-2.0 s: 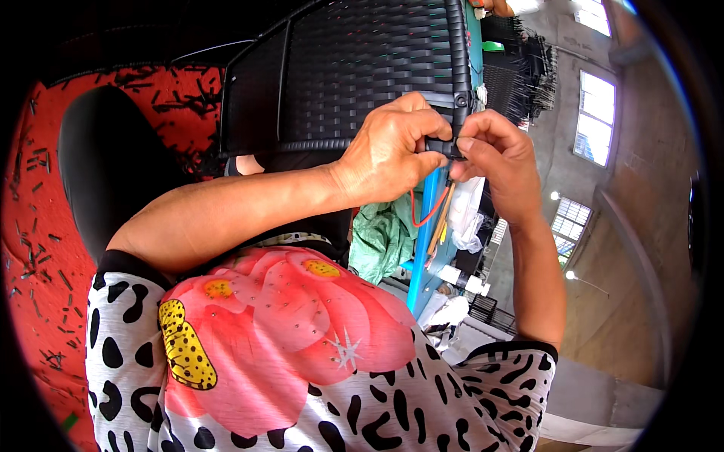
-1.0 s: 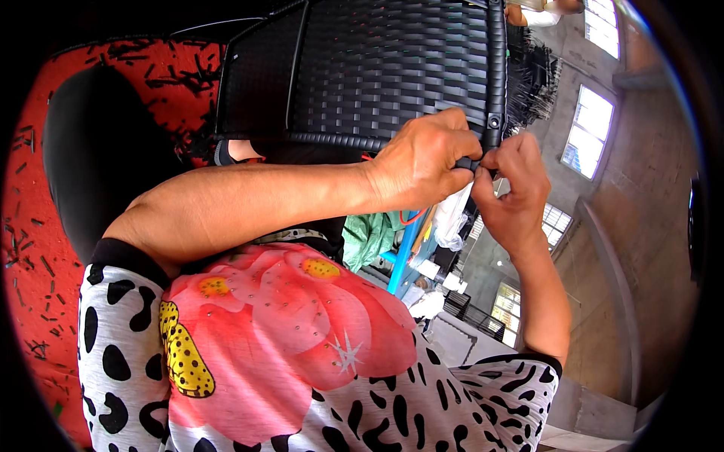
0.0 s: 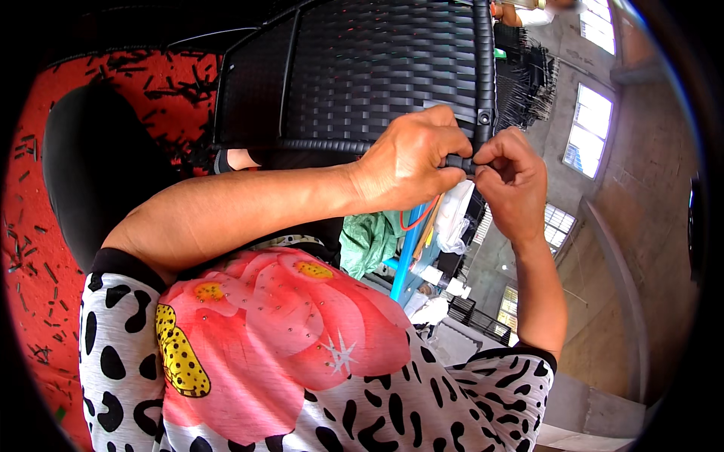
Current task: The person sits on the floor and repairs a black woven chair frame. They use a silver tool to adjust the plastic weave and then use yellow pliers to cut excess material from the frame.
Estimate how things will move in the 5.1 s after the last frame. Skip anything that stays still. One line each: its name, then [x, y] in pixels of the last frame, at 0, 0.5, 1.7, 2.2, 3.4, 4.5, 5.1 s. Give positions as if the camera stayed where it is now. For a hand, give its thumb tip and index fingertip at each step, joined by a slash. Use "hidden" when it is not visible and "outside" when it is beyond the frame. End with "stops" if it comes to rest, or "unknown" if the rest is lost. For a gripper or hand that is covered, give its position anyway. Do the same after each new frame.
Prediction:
black woven chair frame: [364, 73] [363, 72] [361, 71] [358, 72] [361, 82] [375, 94] [385, 105]
left hand: [450, 169]/[466, 152] [452, 168]/[464, 154] [451, 172]/[458, 155] [450, 174]/[457, 157] [445, 183]/[456, 165] [430, 203]/[440, 181] [401, 241]/[399, 209]
right hand: [480, 169]/[482, 161] [480, 173]/[483, 164] [478, 166]/[487, 118] [473, 170]/[483, 112] [466, 174]/[479, 116] [450, 191]/[464, 208] [432, 211]/[396, 206]

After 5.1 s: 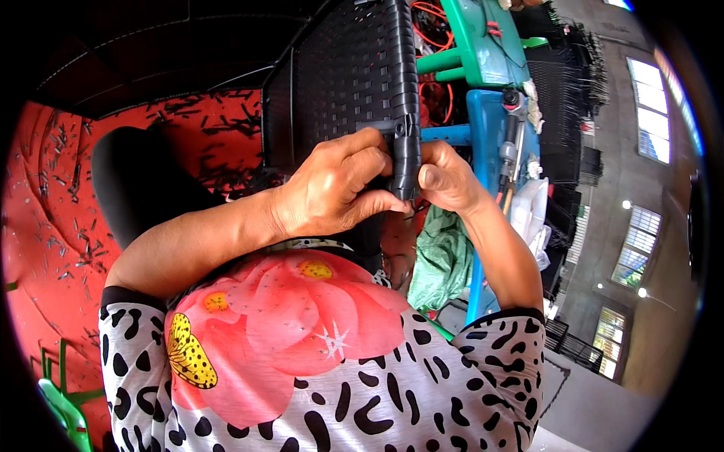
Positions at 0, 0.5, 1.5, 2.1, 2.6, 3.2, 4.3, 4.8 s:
black woven chair frame: [334, 73] [340, 97] [335, 106] [327, 97] [318, 104] [317, 102] [327, 110] [322, 108]
left hand: [400, 214]/[386, 174] [401, 225]/[389, 182] [391, 200]/[388, 195] [391, 187]/[400, 180] [394, 213]/[388, 183] [393, 206]/[390, 181] [395, 203]/[392, 185] [394, 209]/[389, 183]
right hand: [424, 170]/[394, 178] [405, 189]/[400, 203] [401, 195]/[397, 206] [402, 181]/[410, 199] [410, 178]/[414, 202] [407, 206]/[423, 178] [413, 206]/[403, 179] [409, 195]/[406, 189]

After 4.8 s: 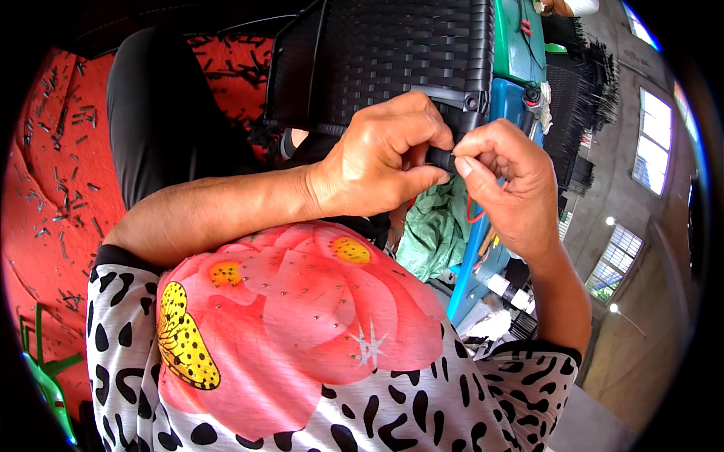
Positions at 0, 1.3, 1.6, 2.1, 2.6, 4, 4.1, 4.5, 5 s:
black woven chair frame: [382, 54] [366, 54] [366, 52] [360, 50] [387, 31] [461, 35] [472, 45] [460, 54] [433, 48]
left hand: [441, 178]/[444, 149] [443, 183]/[445, 150] [448, 178]/[447, 147] [446, 179]/[440, 149] [440, 180]/[438, 148] [443, 164]/[418, 111] [444, 165]/[419, 111] [434, 174]/[420, 109] [401, 183]/[414, 98]
right hand: [460, 166]/[462, 159] [455, 155]/[456, 143] [455, 148]/[461, 144] [458, 158]/[454, 150] [480, 151]/[453, 144] [375, 191]/[432, 139] [390, 177]/[415, 132] [432, 119]/[429, 113] [522, 261]/[497, 245]

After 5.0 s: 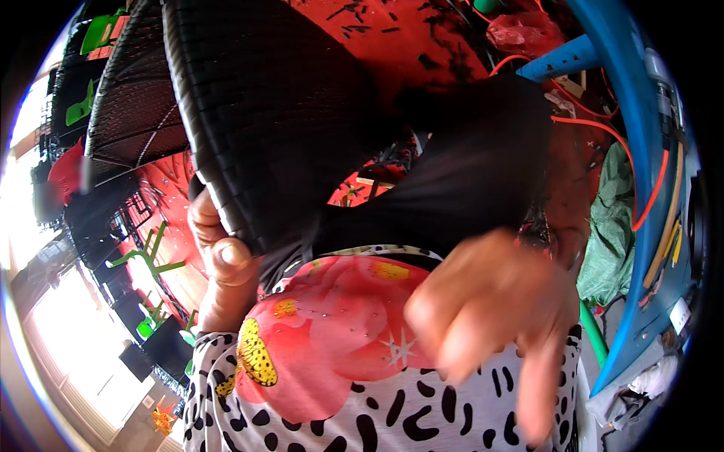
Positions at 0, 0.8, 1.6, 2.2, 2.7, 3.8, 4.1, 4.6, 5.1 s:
black woven chair frame: [226, 102] [238, 120] [237, 107] [192, 105] [182, 131] [110, 184] [167, 112] [198, 91] [187, 51]
left hand: [219, 268]/[221, 182] [211, 271]/[217, 181] [242, 250]/[276, 179] [267, 238]/[274, 214] [312, 244]/[292, 200] [282, 184]/[265, 165] [178, 165]/[171, 167] [208, 117]/[204, 117] [202, 136]/[201, 135]
right hand: [537, 409]/[461, 358] outside/[396, 437] [300, 303]/[282, 231] [296, 238]/[299, 204] [288, 256]/[307, 165] [252, 220]/[235, 95] [94, 115]/[70, 96] [108, 94]/[101, 86] unknown

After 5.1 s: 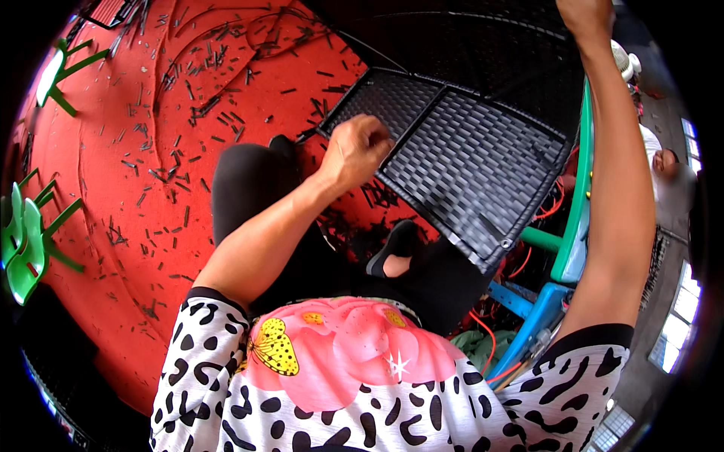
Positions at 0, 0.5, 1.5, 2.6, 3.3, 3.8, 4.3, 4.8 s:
black woven chair frame: [464, 85] [464, 112] [365, 104] stops
yellow-handled pliers: [499, 401] [499, 401] [499, 401] [504, 409] [465, 193] [393, 232] [374, 228] [379, 223]
left hand: [395, 147]/[390, 141] [418, 177]/[412, 169] [384, 218]/[380, 211] [401, 236]/[398, 227] [394, 183]/[392, 182] [392, 198]/[392, 196] [391, 204]/[388, 203] [395, 204]/[390, 204]
right hand: outside [568, 112]/[577, 106] [506, 248]/[514, 241] [503, 410]/[520, 406] [461, 197]/[458, 197] [392, 232]/[389, 230] [379, 225]/[370, 229] [387, 219]/[377, 224]

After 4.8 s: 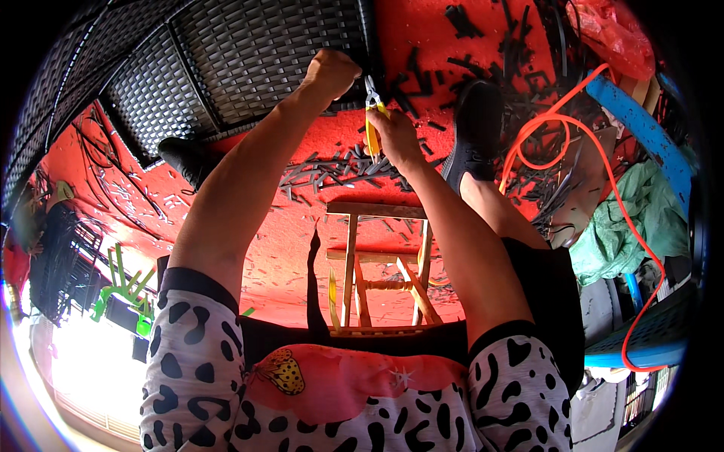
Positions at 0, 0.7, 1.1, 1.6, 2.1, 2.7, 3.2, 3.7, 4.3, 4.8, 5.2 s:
yellow-handled pliers: [373, 115] [375, 116] [374, 112] [373, 112] [377, 114] [372, 107] [362, 35] [350, 30] [349, 26] [347, 21] [354, 18]
left hand: [359, 71]/[358, 74] [357, 73]/[351, 76] [358, 71]/[349, 75] [360, 73]/[351, 78] [359, 74]/[349, 79] [348, 88]/[344, 92] outside outside stops
right hand: [369, 109]/[367, 124] [369, 108]/[369, 125] [368, 107]/[368, 123] [368, 103]/[367, 120] [371, 107]/[372, 126] [366, 107]/[365, 120] [358, 30]/[355, 43] [343, 26]/[343, 44] [339, 15]/[340, 34] [343, 5]/[338, 24] [346, 4]/[343, 26]

